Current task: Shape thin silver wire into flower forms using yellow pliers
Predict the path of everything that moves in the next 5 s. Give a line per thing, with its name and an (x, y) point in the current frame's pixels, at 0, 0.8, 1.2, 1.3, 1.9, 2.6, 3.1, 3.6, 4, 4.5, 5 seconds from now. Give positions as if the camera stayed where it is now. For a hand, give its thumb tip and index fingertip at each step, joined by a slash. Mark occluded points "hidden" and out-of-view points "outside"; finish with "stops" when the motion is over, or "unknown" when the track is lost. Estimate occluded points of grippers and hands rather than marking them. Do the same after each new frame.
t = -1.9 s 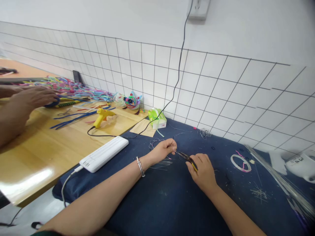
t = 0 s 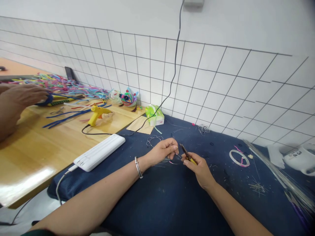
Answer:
silver wire ring with pink mark: (176, 159) (170, 160) (170, 157) (171, 157) (172, 156) (174, 155) (171, 159) (169, 158) (169, 162) stops
right hand: (186, 161)/(183, 156) (190, 161)/(188, 156) (192, 160)/(189, 155) (192, 160)/(189, 154) (191, 160)/(189, 154) (191, 160)/(189, 155) (192, 160)/(189, 154) (197, 158)/(192, 153) (195, 160)/(189, 156) stops

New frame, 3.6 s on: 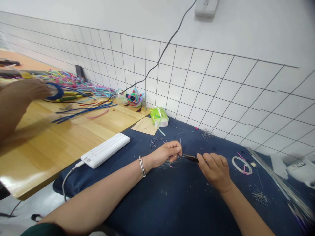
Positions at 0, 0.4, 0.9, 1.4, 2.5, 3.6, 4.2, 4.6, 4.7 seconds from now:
yellow-handled pliers: (193, 159) (189, 162) (189, 162) (190, 162) (190, 161) (192, 165) stops
silver wire ring with pink mark: (174, 161) (174, 165) (174, 165) (174, 165) (176, 153) (178, 157) (180, 160) (184, 155) (185, 158)
right hand: (201, 162)/(197, 157) (199, 165)/(193, 160) (199, 165)/(194, 161) (198, 164)/(194, 160) (189, 165)/(187, 162) (191, 168)/(189, 165) stops

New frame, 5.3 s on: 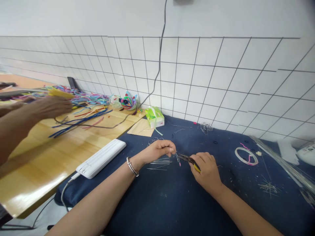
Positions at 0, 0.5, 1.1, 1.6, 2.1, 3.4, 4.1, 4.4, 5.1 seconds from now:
silver wire ring with pink mark: (178, 159) (178, 161) (178, 159) (181, 160) (181, 164) (175, 168) (174, 170) (176, 168) (174, 158)
left hand: (174, 149)/(175, 153) (175, 151)/(177, 155) (176, 150)/(179, 152) (177, 152)/(179, 155) (178, 153)/(180, 157) (177, 152)/(178, 154) (177, 153)/(178, 156) stops

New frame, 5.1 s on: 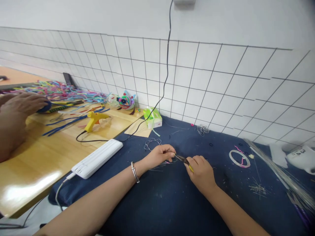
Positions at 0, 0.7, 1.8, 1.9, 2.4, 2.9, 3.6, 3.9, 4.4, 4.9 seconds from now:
yellow-handled pliers: (186, 161) (189, 158) (189, 157) (191, 155) (196, 155) (194, 157) (193, 169) stops
silver wire ring with pink mark: (170, 160) (169, 160) (175, 179) (176, 179) (177, 175) (176, 171) (175, 168) (175, 169) (178, 166) (177, 166)
left hand: (175, 154)/(176, 155) (175, 153)/(177, 154) (182, 167)/(182, 172) (182, 168)/(183, 171) (183, 164)/(185, 167) (181, 160)/(183, 163) (178, 161)/(181, 164) (179, 163)/(181, 166) (181, 163)/(181, 164) (182, 161)/(182, 162)
right hand: (188, 164)/(188, 160) (187, 160)/(187, 157) (185, 160)/(184, 160) (187, 159)/(186, 159) (189, 157)/(189, 157) (190, 159)/(189, 155) (194, 171)/(192, 167) stops

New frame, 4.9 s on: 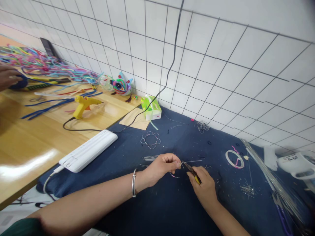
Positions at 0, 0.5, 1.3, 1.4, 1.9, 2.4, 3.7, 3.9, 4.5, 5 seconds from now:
yellow-handled pliers: (192, 170) (191, 171) (190, 172) (190, 172) (190, 173) (190, 174) (189, 176) (189, 177) (188, 177) (190, 176)
silver wire ring with pink mark: (175, 170) (175, 170) (173, 169) (173, 170) (172, 174) (171, 173) (170, 176) (169, 178) (168, 179) (172, 174)
left hand: (181, 166)/(181, 166) (181, 166)/(182, 168) (179, 164)/(181, 168) (179, 165)/(181, 168) (180, 168)/(180, 171) (180, 168)/(180, 172) (179, 173)/(180, 175) (179, 175)/(179, 176) (179, 175)/(178, 177) (180, 171)/(180, 172)

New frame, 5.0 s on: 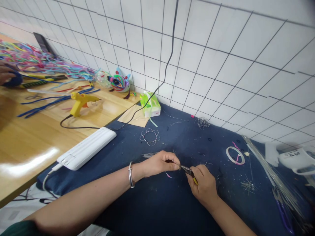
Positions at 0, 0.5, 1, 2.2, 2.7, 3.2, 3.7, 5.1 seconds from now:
silver wire ring with pink mark: (171, 171) (171, 171) (171, 172) (171, 171) (172, 168) (172, 167) stops
left hand: (179, 168)/(179, 169) (180, 167)/(178, 169) (180, 166)/(179, 169) (179, 166)/(179, 168) (178, 161)/(177, 164) stops

